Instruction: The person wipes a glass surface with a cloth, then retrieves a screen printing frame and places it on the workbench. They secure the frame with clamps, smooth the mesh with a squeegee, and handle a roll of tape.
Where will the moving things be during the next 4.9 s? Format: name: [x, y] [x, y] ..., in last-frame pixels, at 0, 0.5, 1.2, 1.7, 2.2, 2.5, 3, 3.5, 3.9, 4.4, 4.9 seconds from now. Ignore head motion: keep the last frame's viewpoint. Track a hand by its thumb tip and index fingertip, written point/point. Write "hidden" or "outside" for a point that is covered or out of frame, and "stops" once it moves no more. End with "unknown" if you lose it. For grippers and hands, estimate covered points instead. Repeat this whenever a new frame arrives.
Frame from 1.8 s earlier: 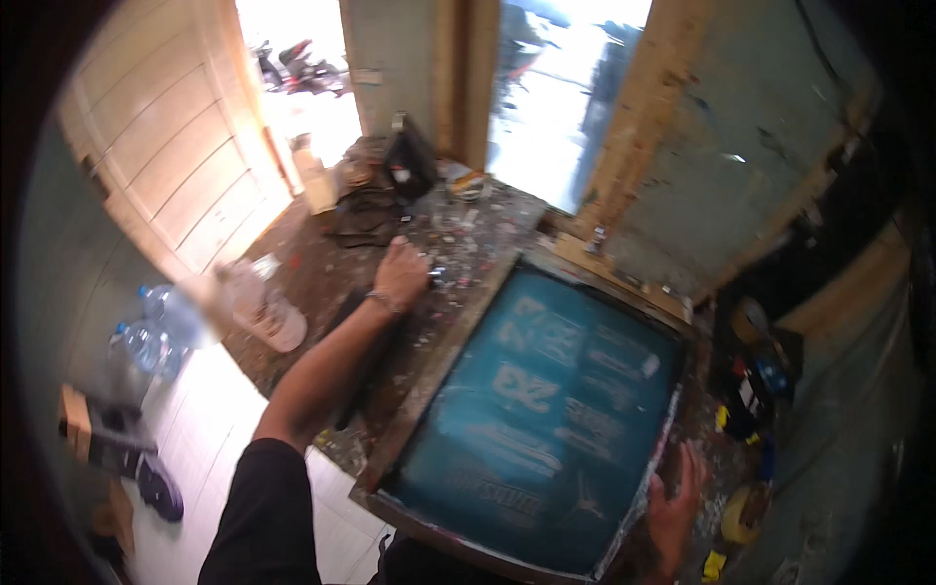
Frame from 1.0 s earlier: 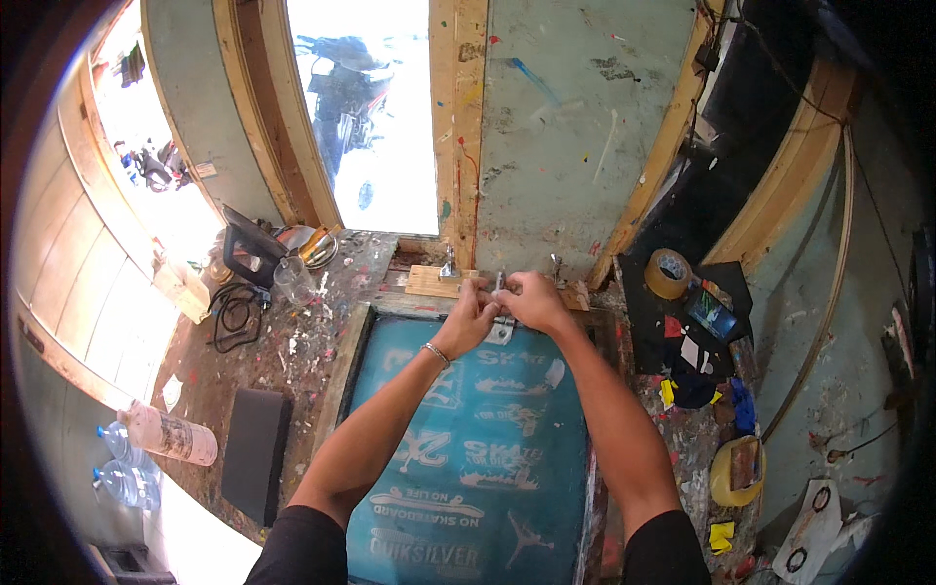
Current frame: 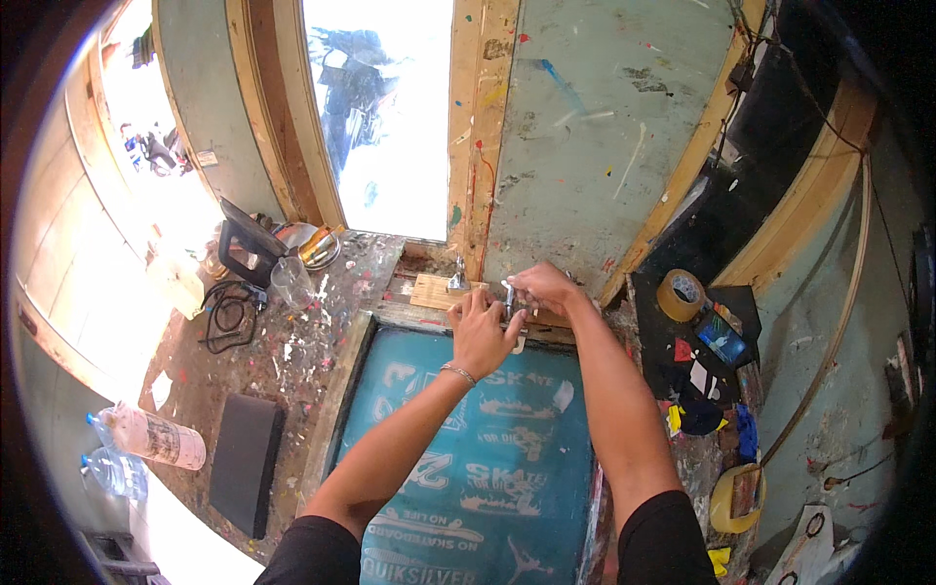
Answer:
left hand: [519, 317]/[503, 315] [516, 319]/[506, 315] [518, 326]/[495, 299] [525, 335]/[510, 324] [531, 325]/[520, 312] [527, 324]/[515, 316] [531, 326]/[523, 310] [518, 323]/[513, 302] [524, 328]/[513, 314] stops
right hand: [504, 280]/[517, 293] [507, 280]/[511, 282] [496, 289]/[512, 296] [501, 293]/[508, 290] [503, 290]/[510, 303] [499, 291]/[513, 307] [501, 293]/[519, 293] [496, 287]/[497, 282] [494, 283]/[505, 290] [501, 285]/[502, 305] [491, 293]/[505, 292]

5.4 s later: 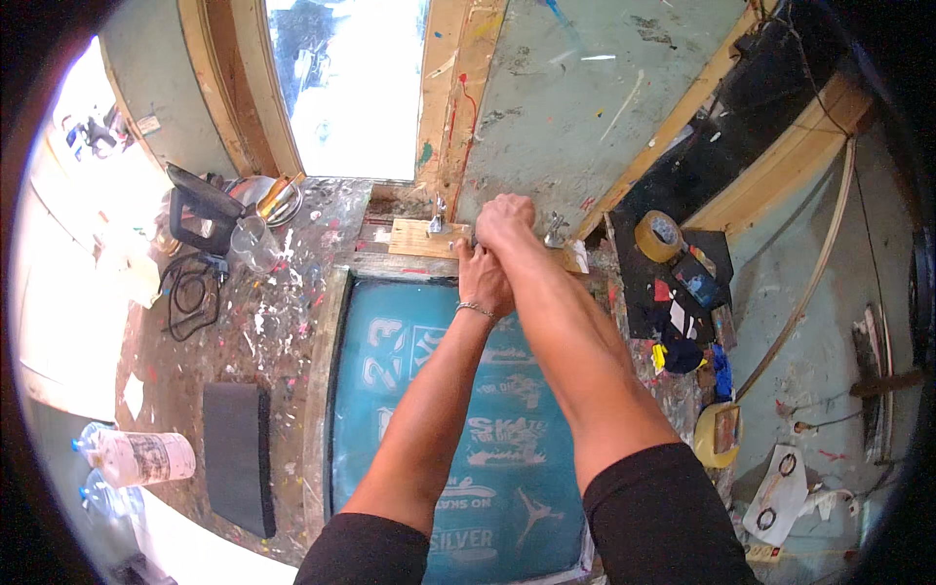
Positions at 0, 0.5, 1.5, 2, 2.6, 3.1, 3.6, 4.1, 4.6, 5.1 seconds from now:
small metal clamp: hidden hidden [503, 251] [499, 253] [494, 251] [511, 252] [510, 250] [511, 254] [505, 283] [505, 283]
left hand: [525, 268]/[510, 248] [529, 265]/[520, 241] [515, 270]/[503, 254] [513, 272]/[499, 263] [514, 274]/[506, 253] [533, 273]/[517, 253] [531, 273]/[516, 260] [531, 274]/[515, 260] [483, 308]/[461, 263] [324, 468]/[302, 458]
right hand: [486, 230]/[498, 225] [496, 229]/[503, 223] [488, 229]/[482, 247] [485, 231]/[485, 249] [485, 225]/[480, 249] [505, 229]/[504, 250] [503, 229]/[505, 250] [496, 229]/[506, 250] [633, 440]/[635, 425] [572, 529]/[600, 506]

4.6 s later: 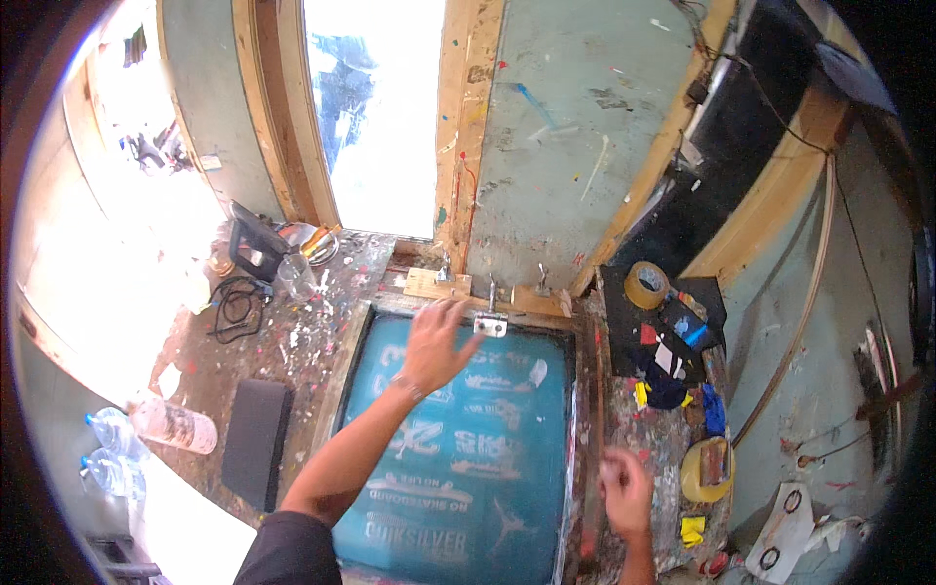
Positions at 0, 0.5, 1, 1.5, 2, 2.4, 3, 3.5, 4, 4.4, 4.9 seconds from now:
left hand: [469, 343]/[452, 305] [323, 469]/[305, 458] [328, 463]/[309, 450] [328, 459]/[307, 443] [324, 455]/[305, 441] [328, 455]/[309, 443] [366, 516]/[354, 495] [469, 581]/[453, 546] [469, 584]/[453, 547] outside/[457, 550] outside/[453, 550]
right hand: [599, 464]/[603, 450] [546, 553]/[576, 535] [547, 549]/[577, 530] [547, 543]/[575, 524] [552, 546]/[577, 528] [552, 546]/[576, 528] [571, 553]/[584, 536] [578, 563]/[584, 551] [517, 578]/[519, 570] [478, 574]/[501, 534] [483, 572]/[497, 538]

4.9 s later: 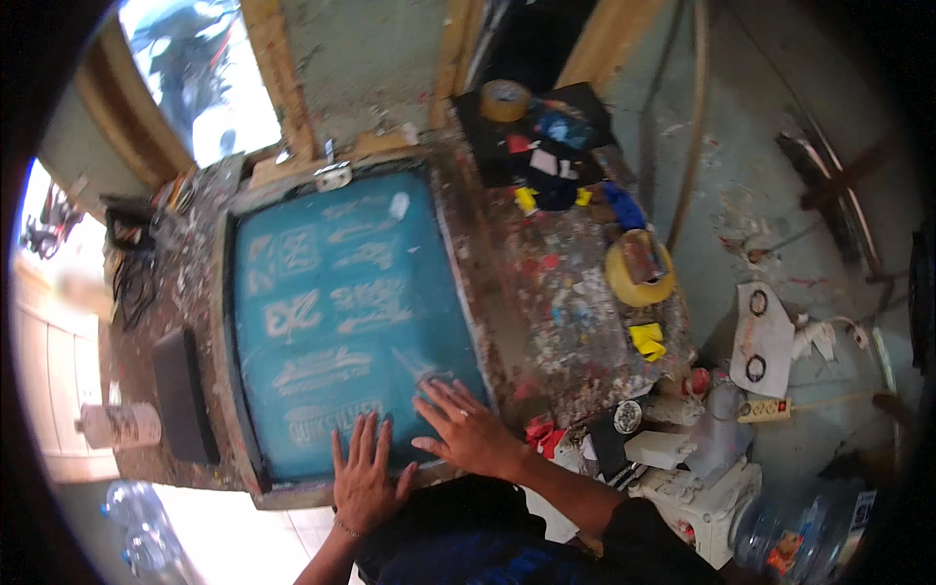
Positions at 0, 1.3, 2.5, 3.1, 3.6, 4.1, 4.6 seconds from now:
clear glass sheet: [541, 300] [541, 300] [541, 300] [542, 321] [544, 324] [539, 323] [540, 330]
left hand: [412, 468]/[386, 427] [377, 498]/[355, 475] [384, 500]/[360, 480] [376, 502]/[354, 482] [378, 498]/[356, 480] stops
right hand: [418, 442]/[423, 398] [631, 339]/[631, 334] [546, 385]/[549, 339] [532, 398]/[540, 352] [538, 404]/[544, 356] [538, 401]/[545, 356] [543, 408]/[547, 364]

